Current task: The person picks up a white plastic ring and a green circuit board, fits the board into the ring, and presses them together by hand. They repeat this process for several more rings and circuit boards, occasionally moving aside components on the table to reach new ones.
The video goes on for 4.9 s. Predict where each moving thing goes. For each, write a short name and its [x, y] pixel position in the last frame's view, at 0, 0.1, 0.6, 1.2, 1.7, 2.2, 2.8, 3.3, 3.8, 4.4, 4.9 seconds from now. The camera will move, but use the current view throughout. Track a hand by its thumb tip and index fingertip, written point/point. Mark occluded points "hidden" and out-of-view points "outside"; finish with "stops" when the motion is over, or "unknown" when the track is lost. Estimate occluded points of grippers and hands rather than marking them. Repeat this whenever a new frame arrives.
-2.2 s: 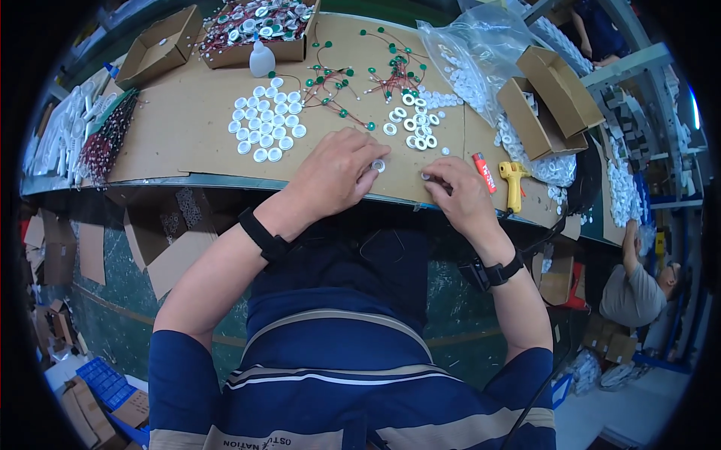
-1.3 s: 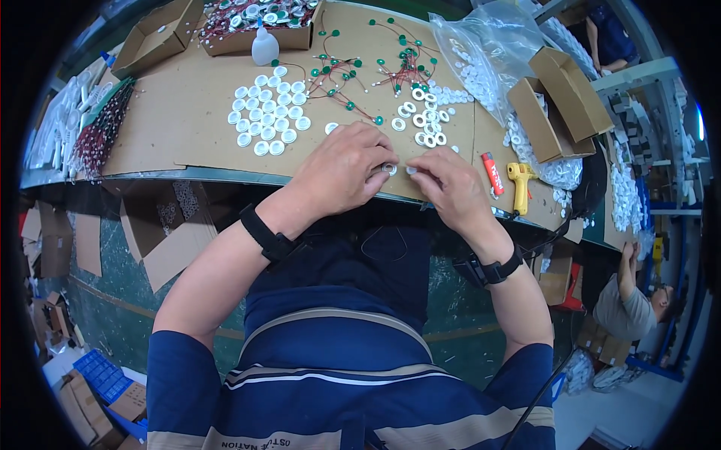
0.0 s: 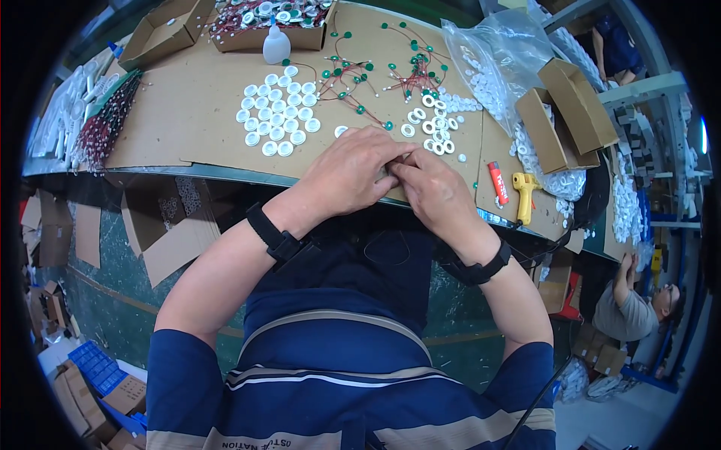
white plastic ring: [408, 130] [408, 130] [408, 130] hidden hidden [387, 164] [388, 167] [389, 166] [395, 174] [391, 173] hidden
small white disc: [462, 157] [462, 157] hidden hidden hidden [435, 175] [431, 178] [428, 175] [424, 176] [398, 175] hidden
left hand: [389, 178]/[411, 148] [389, 178]/[412, 149] [361, 152]/[371, 142] [403, 166]/[422, 138] [384, 174]/[394, 166] [383, 166]/[403, 144] [383, 174]/[406, 149] [379, 169]/[406, 148] [389, 178]/[413, 156] [389, 180]/[413, 149] [389, 180]/[412, 150]
right hand: [401, 178]/[392, 167] [403, 177]/[394, 166] [462, 161]/[461, 153] [435, 190]/[433, 183] [435, 179]/[433, 169] [437, 184]/[433, 168] [431, 186]/[431, 170] [436, 185]/[430, 169] [426, 182]/[424, 170] [401, 181]/[397, 169] [403, 182]/[392, 169]

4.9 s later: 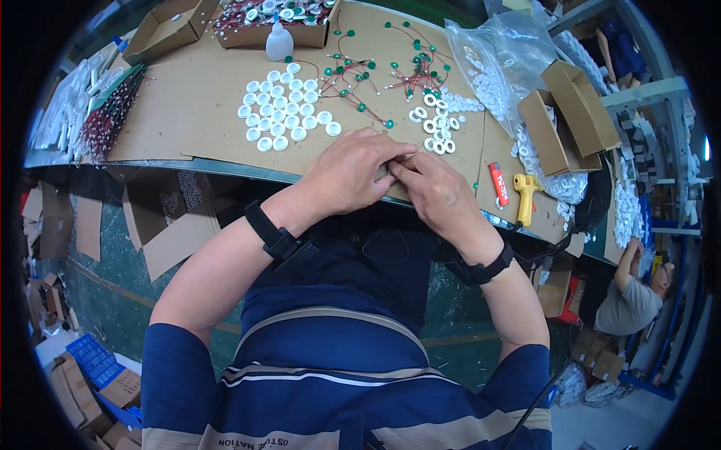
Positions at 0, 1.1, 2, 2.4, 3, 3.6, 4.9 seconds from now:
white plastic ring: [429, 144] hidden [398, 163] [387, 167] [389, 169] [391, 171] hidden
small white disc: hidden hidden hidden [435, 170] [440, 171] [397, 172] hidden
left hand: [390, 178]/[414, 148] [412, 154]/[423, 142] [396, 170]/[395, 158] [386, 176]/[386, 161] [378, 175]/[401, 153] [384, 179]/[404, 149] [357, 149]/[360, 143]
right hand: [404, 180]/[393, 167] [461, 161]/[461, 155] [437, 181]/[432, 169] [439, 170]/[434, 160] [442, 176]/[438, 163] [400, 179]/[395, 165] [469, 136]/[461, 115]

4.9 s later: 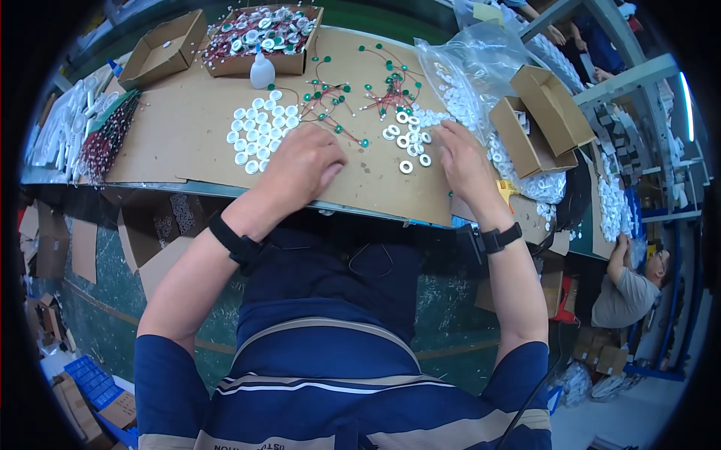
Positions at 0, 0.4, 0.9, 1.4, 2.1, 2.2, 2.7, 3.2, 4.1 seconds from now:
left hand: [336, 169]/[339, 163] [365, 177]/[378, 157] [403, 209]/[416, 178] [402, 207]/[413, 175] unknown
right hand: [442, 148]/[434, 129] [434, 138]/[418, 109] [446, 144]/[427, 118] [445, 137]/[425, 116] [438, 134]/[420, 118] [438, 137]/[421, 124] [452, 149]/[434, 134] [434, 143]/[425, 135] [414, 142]/[408, 137]

